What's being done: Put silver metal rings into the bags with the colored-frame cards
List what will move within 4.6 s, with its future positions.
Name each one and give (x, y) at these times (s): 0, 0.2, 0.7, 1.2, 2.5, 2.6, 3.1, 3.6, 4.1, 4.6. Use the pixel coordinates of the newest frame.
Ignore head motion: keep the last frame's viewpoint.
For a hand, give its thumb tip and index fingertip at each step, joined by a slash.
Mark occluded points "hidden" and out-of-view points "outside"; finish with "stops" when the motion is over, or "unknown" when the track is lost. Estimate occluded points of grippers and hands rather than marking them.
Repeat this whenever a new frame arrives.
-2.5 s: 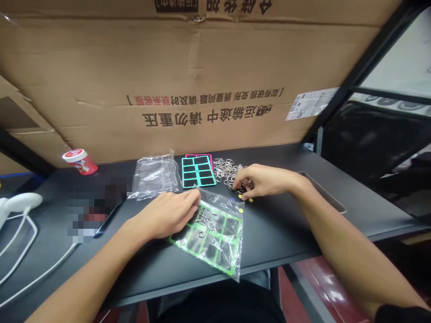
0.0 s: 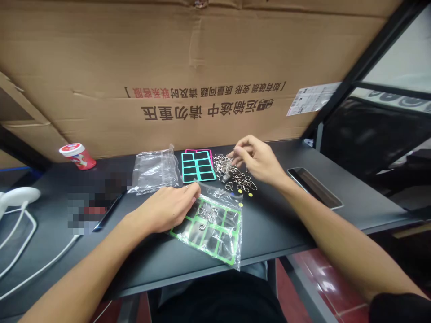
silver key ring with clasp: hidden hidden hidden hidden hidden hidden (223, 171) (196, 234) stops
right hand: (235, 147)/(238, 151) (235, 151)/(235, 150) (231, 188)/(231, 190) (232, 183)/(228, 187) (228, 181)/(220, 176) (226, 182)/(219, 180) (225, 174)/(224, 173) (227, 188)/(219, 186) (223, 177)/(223, 180) (225, 180)/(220, 178)

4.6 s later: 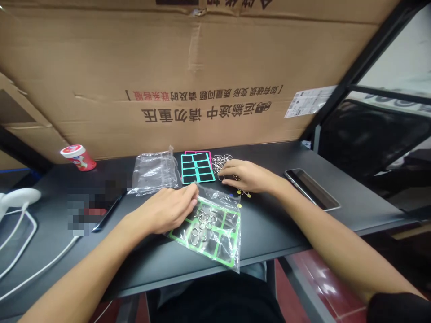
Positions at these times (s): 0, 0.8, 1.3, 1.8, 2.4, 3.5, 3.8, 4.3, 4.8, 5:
right hand: (224, 182)/(219, 179) (225, 189)/(220, 187) (242, 194)/(234, 188) (234, 187)/(233, 188) (233, 180)/(234, 182) (235, 187)/(235, 188) (222, 192)/(221, 191) (234, 185)/(234, 184) (228, 174)/(229, 178) (221, 201)/(217, 199)

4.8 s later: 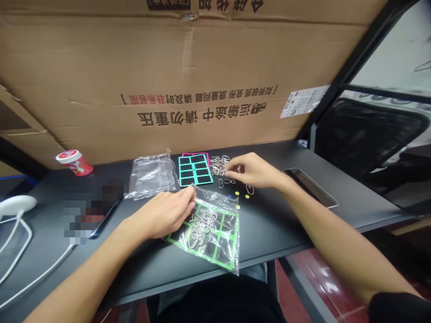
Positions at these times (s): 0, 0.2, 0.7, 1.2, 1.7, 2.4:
right hand: (225, 176)/(227, 179) (220, 203)/(215, 201) (225, 187)/(219, 186) (227, 182)/(228, 184) (220, 190)/(218, 192) (217, 185)/(215, 182)

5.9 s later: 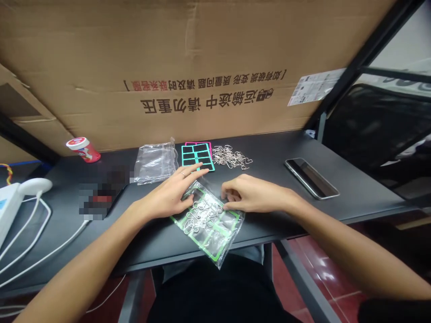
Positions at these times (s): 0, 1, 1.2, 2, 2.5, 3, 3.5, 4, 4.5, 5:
clear bag with green-frame card: (209, 222) (215, 229) (214, 232) (235, 181) (268, 143) stops
teal-frame card: (197, 156) (197, 156) (197, 156) (197, 156) (197, 156) (197, 156) (194, 160) (190, 156) (178, 136) (195, 157)
left hand: (190, 195)/(209, 172) (199, 204)/(205, 196) (197, 201)/(201, 197) unknown
right hand: (224, 206)/(226, 204) (220, 198)/(221, 197) (215, 202)/(217, 195) (242, 161)/(249, 151) (276, 130)/(277, 129) (233, 137)/(230, 131) (195, 165)/(201, 151) (200, 163)/(197, 142) (185, 145)/(188, 139) (200, 164)/(199, 157)

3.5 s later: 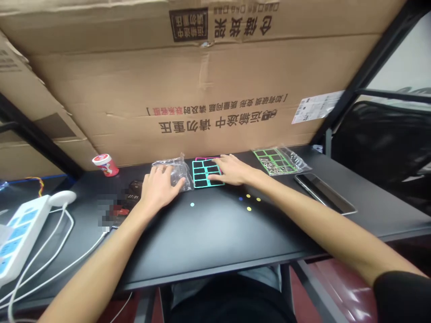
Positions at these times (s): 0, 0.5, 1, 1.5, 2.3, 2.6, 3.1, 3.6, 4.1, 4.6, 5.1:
teal-frame card: (207, 173) (203, 169) (194, 152) (209, 171) (219, 167) (220, 169) (216, 172) (218, 186) (214, 219) (210, 222) (205, 227)
clear plastic bag: (172, 173) (170, 175) (171, 175) (177, 175) (182, 175) (184, 174) (191, 177) (213, 193) (210, 225) (212, 222) (207, 227)
left hand: (182, 178)/(174, 170) (181, 183)/(174, 172) (177, 181)/(175, 182) (182, 178)/(180, 180) (192, 181)/(189, 184) (193, 181)/(190, 183) (199, 187)/(199, 185) (207, 200)/(218, 190) (205, 199)/(209, 199) (206, 197)/(209, 198) (204, 198)/(207, 202)
right hand: (208, 178)/(213, 165) (211, 177)/(209, 157) (200, 160)/(202, 155) (213, 177)/(212, 171) (223, 174)/(222, 170) (223, 177)/(221, 172) (218, 179)/(216, 176) (222, 196)/(220, 184) (214, 204)/(215, 203) (215, 206)/(218, 201) (245, 222)/(233, 213)

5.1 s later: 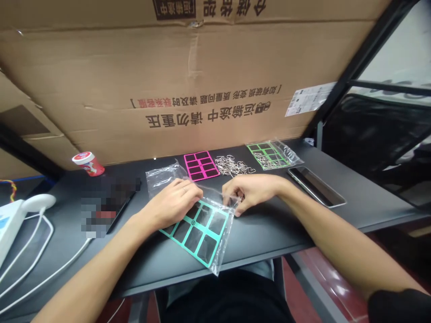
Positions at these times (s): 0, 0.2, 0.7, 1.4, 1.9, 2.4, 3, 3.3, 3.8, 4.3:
silver key ring with clasp: hidden (234, 206) (213, 212) (188, 242) (188, 242) (188, 242) (188, 242) (188, 242) (188, 242) hidden
right hand: (239, 219)/(227, 211) (236, 209)/(233, 207) (214, 218)/(207, 215) (236, 174)/(234, 176) (225, 165)/(225, 163) (224, 177)/(220, 172) (229, 165)/(226, 163) (233, 157)/(231, 151) (232, 162)/(227, 160) (221, 185)/(217, 181)

